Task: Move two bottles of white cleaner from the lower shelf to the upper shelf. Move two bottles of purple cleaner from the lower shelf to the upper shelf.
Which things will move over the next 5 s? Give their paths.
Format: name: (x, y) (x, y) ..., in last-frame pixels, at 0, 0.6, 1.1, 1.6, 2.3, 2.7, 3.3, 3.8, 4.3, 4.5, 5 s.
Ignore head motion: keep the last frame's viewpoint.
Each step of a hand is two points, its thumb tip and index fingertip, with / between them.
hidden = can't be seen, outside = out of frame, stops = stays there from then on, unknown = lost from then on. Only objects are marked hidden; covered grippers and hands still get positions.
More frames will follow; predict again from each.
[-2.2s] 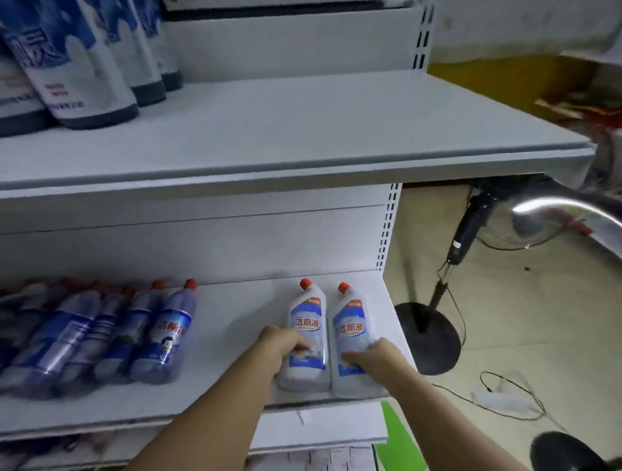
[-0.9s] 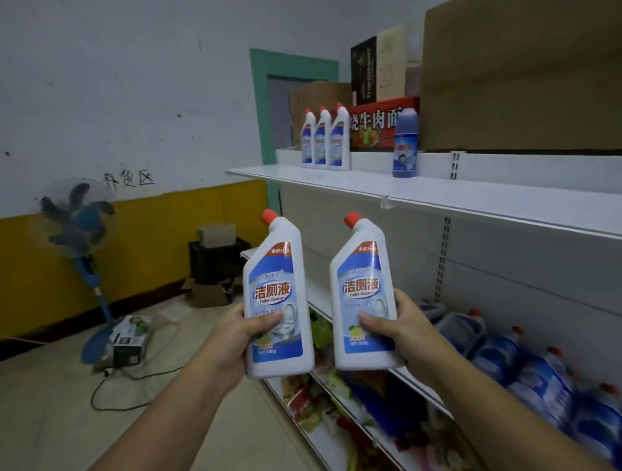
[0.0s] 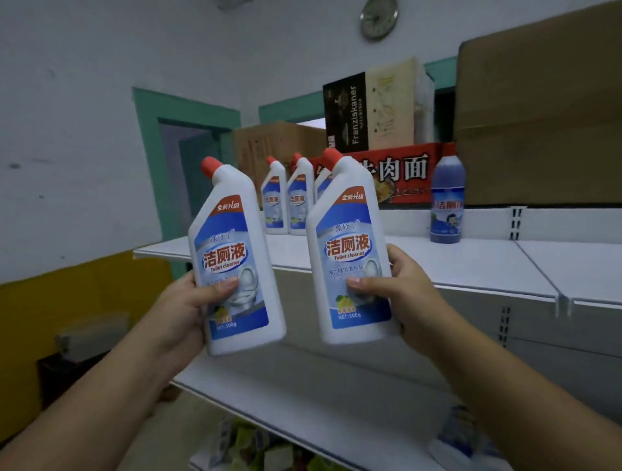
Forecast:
white angled-neck cleaner bottle: (235, 262) (248, 189) (240, 189) (261, 199) (261, 198) (257, 198) hidden hidden hidden hidden hidden
white angled-neck cleaner bottle: (350, 253) (335, 171) (297, 172) (292, 197) (296, 198) (291, 198) (297, 202) stops
left hand: (243, 285)/(244, 267) (260, 204)/(263, 194) (252, 199)/(255, 189) (271, 215)/(264, 199) (272, 225)/(267, 203) (268, 221)/(265, 201) (276, 337)/(304, 334) outside outside outside outside
right hand: (344, 285)/(348, 255) (324, 185)/(334, 172) (282, 183)/(302, 172) (285, 212)/(299, 196) (291, 224)/(304, 205) (283, 221)/(301, 209) (334, 287)/(332, 283) outside unknown

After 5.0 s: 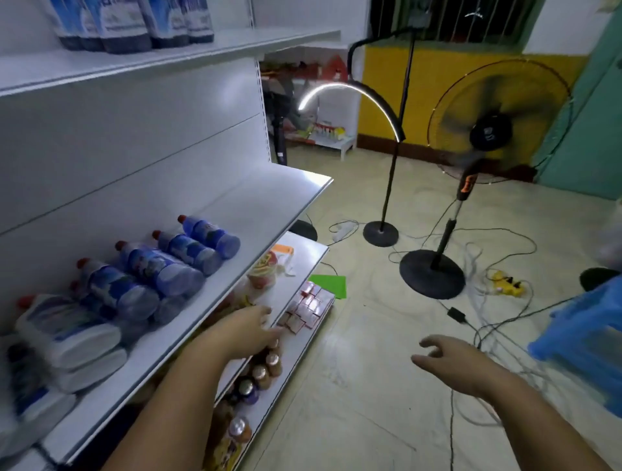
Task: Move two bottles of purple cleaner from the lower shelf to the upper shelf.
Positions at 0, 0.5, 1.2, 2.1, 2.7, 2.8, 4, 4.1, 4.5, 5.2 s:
purple cleaner bottle with red cap: (119, 288) (119, 288) (120, 284) (115, 292) outside hidden hidden hidden hidden hidden
purple cleaner bottle with red cap: (160, 269) (160, 269) (162, 264) (165, 241) outside outside hidden hidden hidden outside
left hand: (287, 325)/(277, 308) (249, 289)/(242, 291) (133, 275)/(108, 281) (158, 275)/(139, 282) (21, 462)/outside outside unknown
right hand: (409, 354)/(418, 342) (341, 265)/(343, 261) (178, 254)/(185, 254) (202, 245)/(179, 249) (119, 343)/outside (33, 402)/outside unknown

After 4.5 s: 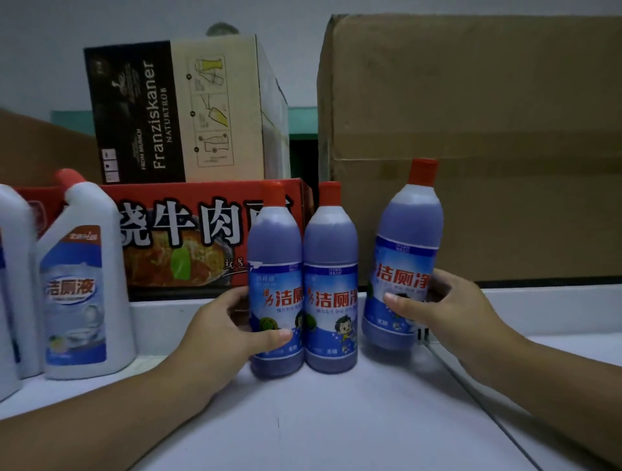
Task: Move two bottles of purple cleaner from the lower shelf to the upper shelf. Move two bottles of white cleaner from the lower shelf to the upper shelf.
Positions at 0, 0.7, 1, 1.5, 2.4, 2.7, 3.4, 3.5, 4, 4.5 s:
purple cleaner bottle with red cap: (403, 258) (387, 276) stops
left hand: (291, 336)/(270, 291) (289, 351)/(265, 285) (281, 326)/(264, 287) unknown
right hand: (384, 296)/(391, 269) (398, 334)/(393, 282) (437, 336)/(426, 287) unknown

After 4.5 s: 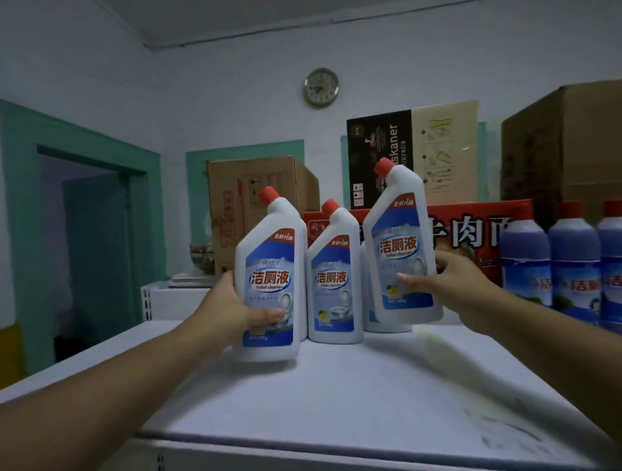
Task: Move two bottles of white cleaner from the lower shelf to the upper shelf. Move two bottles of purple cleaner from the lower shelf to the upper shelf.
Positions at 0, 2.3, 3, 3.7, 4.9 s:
white angled-neck cleaner bottle: (401, 247) (383, 272) stops
left hand: (292, 308)/(270, 277) outside unknown
right hand: (392, 279)/(399, 259) outside unknown

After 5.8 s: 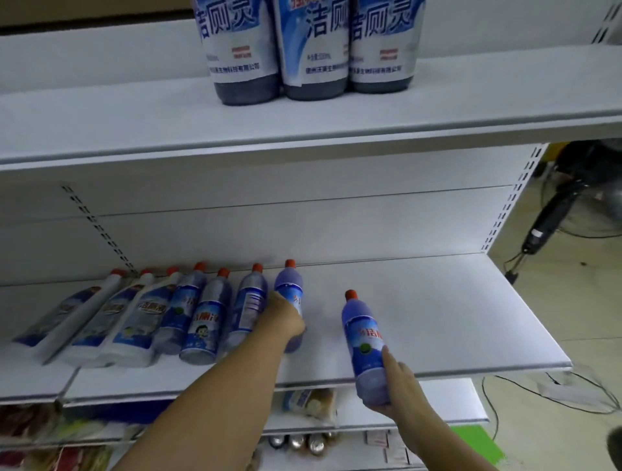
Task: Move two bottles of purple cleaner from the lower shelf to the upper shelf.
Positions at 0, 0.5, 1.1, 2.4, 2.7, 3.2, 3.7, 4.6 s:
purple cleaner bottle with red cap: (289, 301) (274, 333) outside outside outside outside outside outside
purple cleaner bottle with red cap: (364, 348) (338, 331) (12, 449) outside outside outside outside outside
left hand: (300, 322)/(273, 296) (286, 382)/(287, 352) outside outside outside outside outside outside/(3, 335)
right hand: (376, 349)/(370, 369) (332, 367)/(330, 343) outside/(23, 448) outside outside outside outside (4, 340)/outside

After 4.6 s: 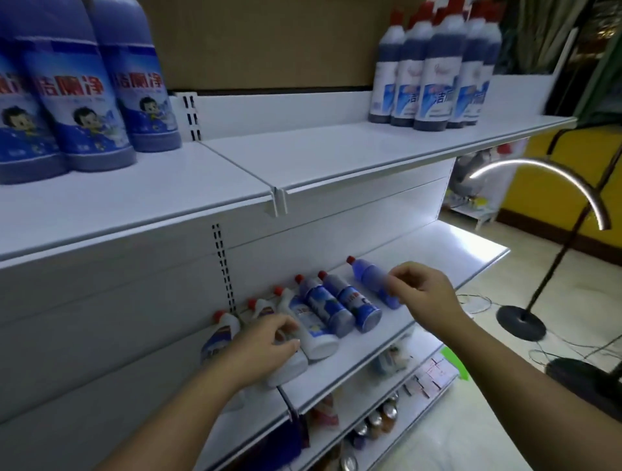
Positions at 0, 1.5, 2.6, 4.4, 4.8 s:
purple cleaner bottle with red cap: (326, 306) (348, 296) (478, 60) outside outside
purple cleaner bottle with red cap: (351, 301) (444, 286) (547, 59) (141, 62) (157, 98)
left hand: (301, 338)/(302, 327) (367, 304)/(351, 310) (515, 111)/(499, 81) outside unknown
right hand: (387, 279)/(385, 285) (463, 282)/(449, 297) (616, 112)/(546, 92) (136, 116)/(134, 79) (283, 88)/(283, 107)

